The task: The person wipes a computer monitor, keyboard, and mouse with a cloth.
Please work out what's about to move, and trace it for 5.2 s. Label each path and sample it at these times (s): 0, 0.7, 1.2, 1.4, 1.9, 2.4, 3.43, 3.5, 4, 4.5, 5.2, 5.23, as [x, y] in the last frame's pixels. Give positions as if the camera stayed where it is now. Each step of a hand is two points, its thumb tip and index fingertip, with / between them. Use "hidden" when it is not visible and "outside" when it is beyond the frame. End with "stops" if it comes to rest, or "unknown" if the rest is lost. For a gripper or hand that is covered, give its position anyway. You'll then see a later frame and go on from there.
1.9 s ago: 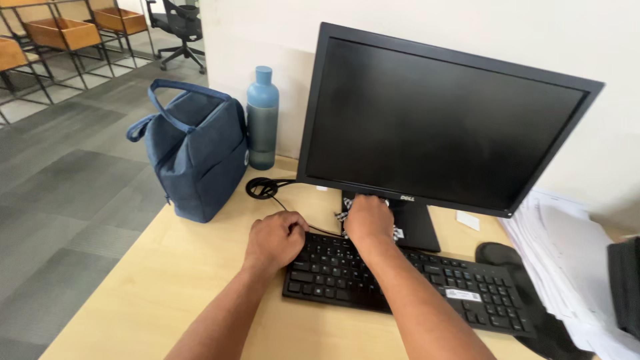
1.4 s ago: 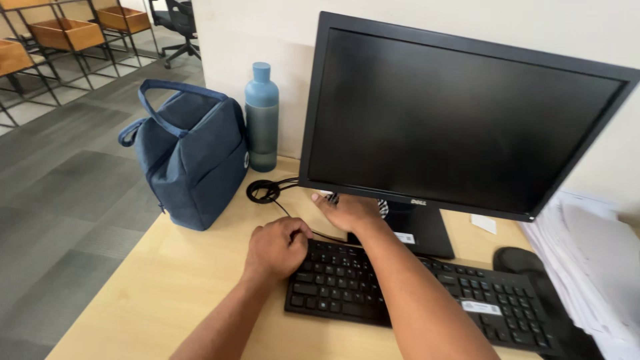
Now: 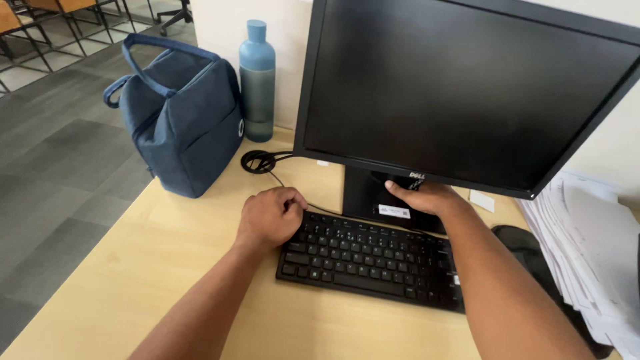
black-and-white checkered cloth: [414, 186] [360, 199] [365, 178] [349, 181] [395, 203] [414, 186] [403, 234] [350, 230] [504, 267] [384, 245] [360, 243] [348, 239]
right hand: [386, 185]/[404, 173] [328, 199]/[357, 185] [313, 160]/[323, 148] [317, 174]/[345, 161] [370, 200]/[400, 196] [391, 185]/[408, 177] [416, 256]/[409, 245] [357, 246]/[351, 247] [498, 284]/[499, 279] [373, 261]/[393, 230] [358, 249]/[363, 245] [348, 250]/[354, 245]

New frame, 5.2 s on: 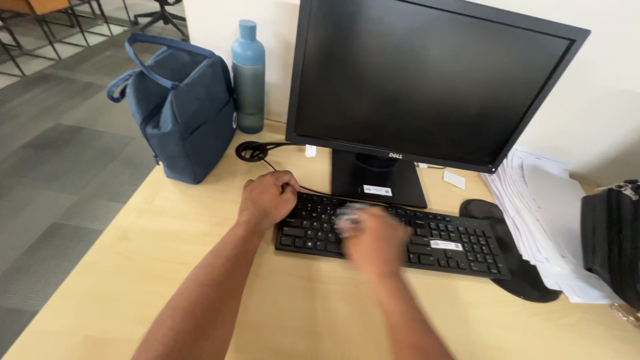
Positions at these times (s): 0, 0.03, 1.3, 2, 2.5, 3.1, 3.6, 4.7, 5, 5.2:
black-and-white checkered cloth: [350, 218] [339, 216] [345, 218] [363, 217] [348, 213] [355, 213] [350, 195] [291, 192] [274, 236] [292, 238]
left hand: [288, 189]/[294, 191] [288, 189]/[294, 191] [288, 189]/[295, 190] [282, 191]/[292, 192] [286, 190]/[294, 191] [285, 191]/[293, 192] [289, 190]/[295, 189] [278, 183]/[285, 173] [290, 190]/[294, 185] [290, 187]/[294, 183]
right hand: [348, 224]/[352, 221] [340, 225]/[344, 221] [335, 235]/[337, 227] [360, 242]/[358, 227] [343, 230]/[344, 220] [385, 228]/[384, 220] [364, 208]/[367, 204] [295, 206]/[296, 196] [289, 263]/[275, 247] [312, 263]/[307, 253]

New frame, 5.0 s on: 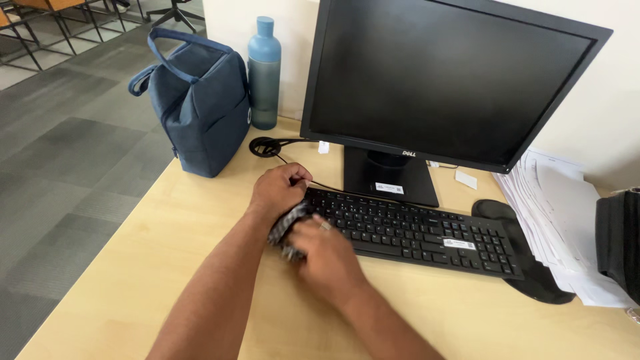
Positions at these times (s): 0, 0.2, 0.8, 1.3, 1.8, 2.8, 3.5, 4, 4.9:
black-and-white checkered cloth: [289, 228] [307, 231] [502, 270] [497, 241] [362, 198] [432, 201] [420, 196] [381, 190] [383, 196]
right hand: [304, 255]/[290, 239] [326, 255]/[321, 246] [442, 275]/[441, 247] [498, 237]/[511, 227] [340, 203]/[339, 189] [430, 202]/[431, 193] [414, 195]/[421, 190] [377, 188]/[386, 182] [378, 191]/[388, 187]

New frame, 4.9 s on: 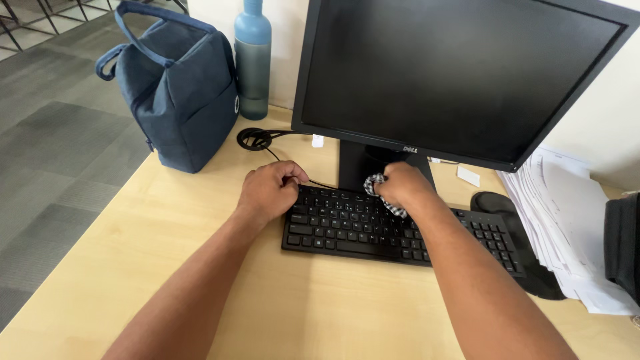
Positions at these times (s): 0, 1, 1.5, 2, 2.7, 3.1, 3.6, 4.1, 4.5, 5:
black-and-white checkered cloth: [382, 194] [377, 186] [375, 180] [351, 171] [364, 157] [356, 153] [416, 171] [411, 167] [353, 169] [361, 167]
right hand: [377, 189]/[388, 184] [372, 179]/[383, 173] [370, 171]/[382, 165] [348, 165]/[365, 161] [331, 166]/[339, 152] [324, 152]/[331, 144] [407, 181]/[421, 152] [406, 174]/[411, 156] [348, 189]/[342, 172] [294, 155]/[328, 125]

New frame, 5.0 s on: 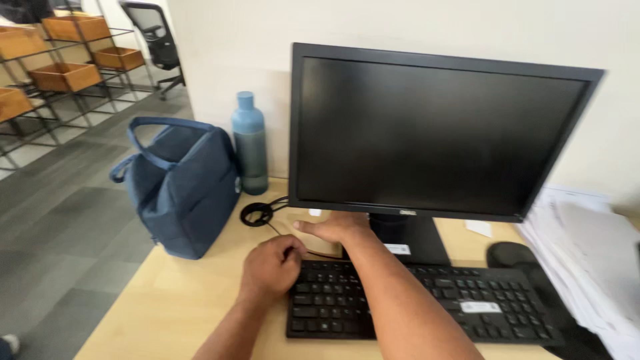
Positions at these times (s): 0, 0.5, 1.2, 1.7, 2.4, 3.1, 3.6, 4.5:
black-and-white checkered cloth: [364, 233] [372, 230] [410, 222] [393, 232] [327, 212] [418, 231] [416, 227] [327, 215]
left hand: [295, 251]/[302, 249] [292, 252]/[300, 249] [302, 248]/[302, 248] [307, 251]/[304, 251] [300, 239]/[298, 248] stops
right hand: [296, 227]/[328, 192] [343, 245]/[367, 239] [375, 228]/[402, 209] [368, 246]/[380, 239] [305, 214]/[320, 200] [399, 244]/[416, 222] [390, 231]/[412, 214] [315, 213]/[324, 210]

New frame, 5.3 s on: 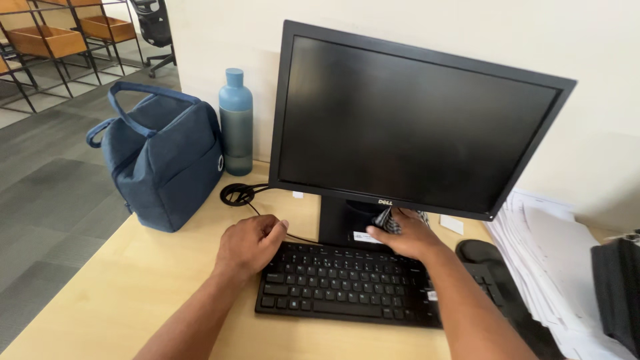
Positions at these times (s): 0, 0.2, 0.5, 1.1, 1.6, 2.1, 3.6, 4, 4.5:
black-and-white checkered cloth: [394, 220] [389, 215] [400, 220] [338, 228] [478, 284] [422, 262] [449, 262] [299, 270] [430, 262]
right hand: [370, 229]/[393, 207] [360, 222]/[382, 205] [362, 224]/[391, 209] [317, 238]/[321, 244] [480, 256]/[484, 264] [405, 286]/[422, 259] [445, 273]/[447, 261] [300, 302]/[301, 283] [418, 280]/[427, 275]

